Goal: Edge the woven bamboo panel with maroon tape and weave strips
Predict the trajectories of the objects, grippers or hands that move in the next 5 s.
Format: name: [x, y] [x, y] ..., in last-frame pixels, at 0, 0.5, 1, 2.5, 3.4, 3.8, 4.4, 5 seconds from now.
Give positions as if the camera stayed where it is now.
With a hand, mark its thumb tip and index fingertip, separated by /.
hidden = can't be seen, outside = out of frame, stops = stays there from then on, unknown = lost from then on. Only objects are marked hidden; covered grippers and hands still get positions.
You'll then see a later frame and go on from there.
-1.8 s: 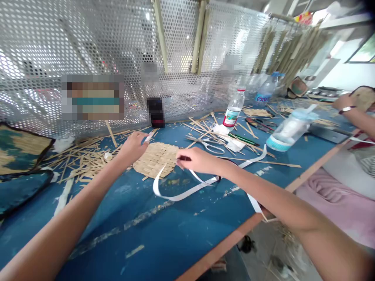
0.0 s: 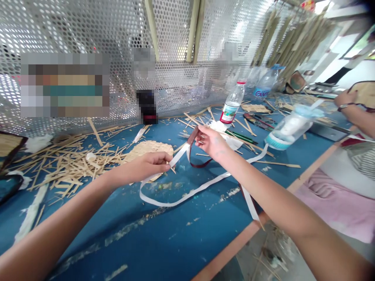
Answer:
woven bamboo panel: [149, 151] [149, 151] [149, 151] [135, 141] [137, 142] [137, 142] [136, 141] [136, 136]
maroon edging tape: [196, 164] [221, 145] [247, 127] [199, 145] [197, 146] stops
white tape backing strip: [171, 205] [164, 201] [165, 197] [156, 231] stops
left hand: [174, 169]/[173, 171] [154, 203]/[156, 209] [144, 152]/[141, 153] [128, 123]/[130, 124] unknown

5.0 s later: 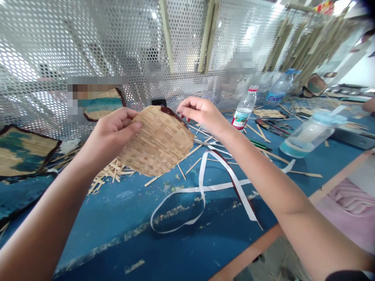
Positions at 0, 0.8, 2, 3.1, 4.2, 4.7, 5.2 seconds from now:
woven bamboo panel: [157, 141] [148, 134] [139, 135] [144, 139] [153, 143] [145, 136] [142, 136]
maroon edging tape: [208, 149] [197, 140] [191, 136] [189, 143] [192, 143] [188, 140] [186, 139]
left hand: [144, 124]/[144, 124] [131, 117]/[131, 114] [123, 117]/[124, 113] [129, 119]/[129, 117] [140, 123]/[139, 122] [128, 119]/[129, 115] [126, 118]/[127, 115]
right hand: [175, 108]/[178, 113] [177, 125]/[177, 122] [183, 126]/[182, 125] [178, 142]/[184, 134] [172, 118]/[177, 120] stops

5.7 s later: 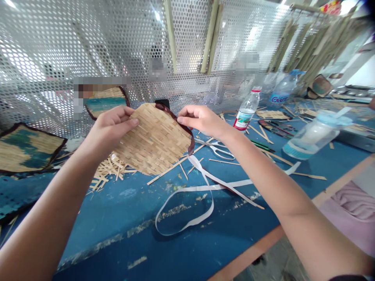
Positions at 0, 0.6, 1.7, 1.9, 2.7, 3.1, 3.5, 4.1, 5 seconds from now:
woven bamboo panel: [154, 139] [150, 136] [145, 130] [146, 130] [145, 129] [142, 128] [145, 126] [141, 123] [134, 115]
maroon edging tape: [192, 141] [188, 136] [189, 134] [191, 134] [181, 125] [182, 132] [186, 133] [185, 133] [180, 124]
left hand: [140, 121]/[139, 120] [138, 121]/[138, 118] [130, 116]/[130, 112] [130, 115]/[129, 112] [129, 116]/[129, 113] [128, 115]/[127, 111] [127, 113]/[126, 108] [123, 112]/[122, 106] [113, 106]/[111, 95]
right hand: [177, 120]/[178, 123] [182, 120]/[184, 122] [182, 124]/[182, 123] [182, 124]/[181, 124] [181, 126]/[180, 125] [190, 125]/[191, 124] [181, 116]/[184, 119] [178, 118]/[183, 122] [181, 112]/[180, 116]

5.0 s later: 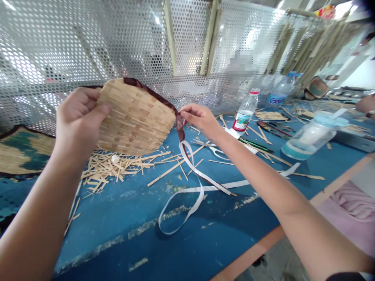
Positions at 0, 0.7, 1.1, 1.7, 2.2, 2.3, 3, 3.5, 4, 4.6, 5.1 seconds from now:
woven bamboo panel: [134, 117] [135, 117] [139, 119] [134, 112] [138, 113] [139, 114] [124, 102] [131, 110] [135, 110] [136, 108] [146, 113]
maroon edging tape: [179, 125] [176, 125] [178, 125] [177, 120] [178, 120] [178, 121] [168, 108] [173, 115] [176, 114] [178, 112] [185, 113]
left hand: [113, 108]/[111, 97] [115, 109]/[113, 98] [121, 111]/[119, 103] [107, 107]/[101, 98] [113, 107]/[108, 99] [114, 108]/[110, 100] [94, 102]/[87, 92] [105, 103]/[101, 96] [107, 105]/[104, 96] [110, 104]/[105, 96] [123, 107]/[118, 105]
right hand: [180, 114]/[180, 117] [176, 117]/[179, 119] [176, 119]/[179, 120] [178, 117]/[176, 120] [176, 120]/[179, 120] [175, 118]/[180, 120] [171, 122]/[175, 124] [177, 128]/[176, 130] [176, 125]/[178, 130] [178, 121]/[177, 121] [181, 123]/[186, 124]

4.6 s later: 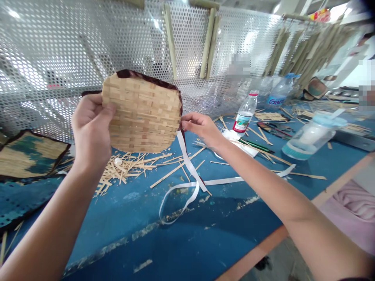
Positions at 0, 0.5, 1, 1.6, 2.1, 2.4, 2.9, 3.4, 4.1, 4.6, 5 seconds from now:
woven bamboo panel: [141, 112] [151, 117] [135, 108] [131, 105] [119, 99] [130, 103] [137, 106] [141, 109] stops
maroon edging tape: [181, 116] [187, 116] [175, 107] [172, 104] [164, 95] [174, 98] [180, 102] stops
left hand: [117, 109]/[112, 101] [129, 112]/[124, 109] [111, 107]/[103, 101] [106, 108]/[96, 101] [91, 106]/[81, 98] [103, 105]/[94, 99] [112, 107]/[103, 101] [118, 109]/[110, 103] stops
right hand: [181, 123]/[180, 124] [184, 126]/[188, 127] [180, 123]/[187, 126] [176, 138]/[178, 142] [169, 158]/[184, 162] [187, 118]/[189, 123] [181, 127]/[184, 130] [180, 130]/[181, 130] [181, 134]/[180, 137] [184, 123]/[183, 126] [182, 124]/[184, 124]

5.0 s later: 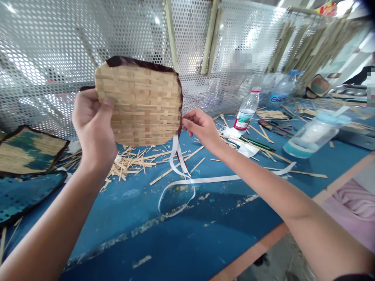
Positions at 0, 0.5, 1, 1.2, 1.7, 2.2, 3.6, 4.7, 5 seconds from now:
woven bamboo panel: [139, 102] [145, 106] [135, 99] [136, 99] [139, 101] [149, 104] [118, 82] [141, 101] [142, 101]
maroon edging tape: [181, 98] [187, 101] [178, 93] [180, 93] [183, 94] [183, 92] [162, 75] [177, 91] [178, 90]
left hand: [113, 105]/[106, 97] [119, 107]/[113, 101] [109, 103]/[101, 97] [110, 104]/[100, 96] [116, 106]/[107, 101] [132, 110]/[130, 102] [107, 100]/[93, 89] [125, 108]/[120, 96] [127, 107]/[121, 96]
right hand: [182, 120]/[184, 121] [182, 121]/[185, 125] [181, 125]/[182, 127] [180, 126]/[180, 127] [179, 127]/[183, 129] [190, 116]/[190, 119] [177, 163]/[188, 163] [192, 124]/[190, 126] [186, 132]/[186, 133]

